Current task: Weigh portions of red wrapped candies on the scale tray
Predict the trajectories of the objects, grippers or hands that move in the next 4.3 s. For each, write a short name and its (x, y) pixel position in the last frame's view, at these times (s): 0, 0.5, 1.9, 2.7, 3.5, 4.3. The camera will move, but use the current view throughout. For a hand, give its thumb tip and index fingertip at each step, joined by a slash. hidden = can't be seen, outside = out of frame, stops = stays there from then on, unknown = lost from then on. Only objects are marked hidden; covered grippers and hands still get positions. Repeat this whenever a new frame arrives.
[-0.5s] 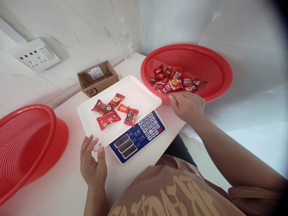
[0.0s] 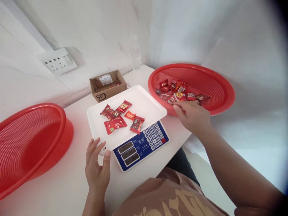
large bright red candy packet: (115, 125) (115, 125) (115, 125) (115, 125) (113, 124) (40, 126)
long maroon candy packet: (110, 112) (110, 112) (110, 112) (110, 112) (105, 114) (56, 119)
red candy with yellow lettering: (124, 106) (124, 106) (122, 109) (121, 100) (33, 170) (33, 170)
red and dark brown candy packet: (137, 124) (130, 123) (128, 119) (120, 102) (57, 174) (57, 174)
right hand: (175, 107)/(174, 105) (134, 123)/(128, 123) (122, 131)/(111, 114) (110, 108)/(110, 107) (107, 144)/(94, 119) (11, 160)/(21, 119)

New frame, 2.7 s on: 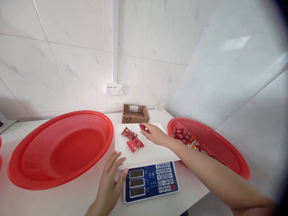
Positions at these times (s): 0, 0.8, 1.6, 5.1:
large bright red candy packet: (135, 145) (133, 144) (97, 122) (82, 140)
long maroon candy packet: (129, 134) (128, 133) (101, 121) (93, 136)
red candy with yellow lettering: (144, 128) (59, 151) stops
red and dark brown candy packet: (146, 130) (74, 165) stops
right hand: (140, 131)/(139, 130) (130, 158)/(123, 133) (91, 135)/(94, 113) (173, 129)/(172, 128)

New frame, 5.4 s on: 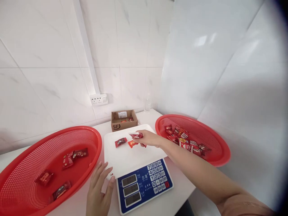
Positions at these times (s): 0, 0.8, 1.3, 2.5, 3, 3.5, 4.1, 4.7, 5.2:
slim red candy bar: hidden hidden hidden hidden (176, 127) (159, 136) (137, 148) (145, 150) (145, 150)
right hand: (132, 142)/(136, 141) (134, 133)/(133, 133) (120, 155)/(118, 145) unknown

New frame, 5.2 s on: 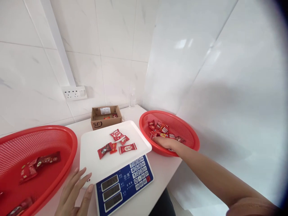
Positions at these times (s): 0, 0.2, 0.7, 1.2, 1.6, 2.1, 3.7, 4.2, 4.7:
red candy packet with white label: hidden (154, 137) (122, 160) (119, 160) stops
right hand: (153, 139)/(152, 141) (155, 137)/(151, 137) (132, 153)/(118, 149) (109, 150)/(106, 148) (111, 154)/(111, 152) (125, 144)/(119, 141) (164, 146)/(159, 142) (164, 146)/(159, 142) (162, 146)/(158, 142)

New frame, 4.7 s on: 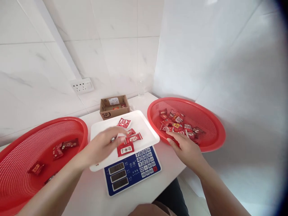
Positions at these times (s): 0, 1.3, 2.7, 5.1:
red and white KitKat packet: (124, 123) (122, 129) (120, 131) (120, 131)
right hand: (170, 138)/(167, 134) (169, 140)/(166, 136) (161, 140)/(157, 131) (166, 140)/(162, 135)

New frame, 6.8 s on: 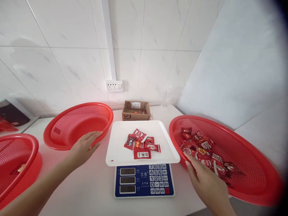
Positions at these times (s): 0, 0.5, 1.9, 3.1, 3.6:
small red and black candy: (130, 142) (130, 142) (130, 138) (132, 131) (96, 117)
red and white KitKat packet: (140, 135) (140, 135) (140, 135) (135, 133) (103, 121)
left hand: (101, 141)/(101, 133) (134, 144)/(136, 134) (137, 134)/(134, 138) (135, 134)/(135, 132) (107, 119)/(103, 118)

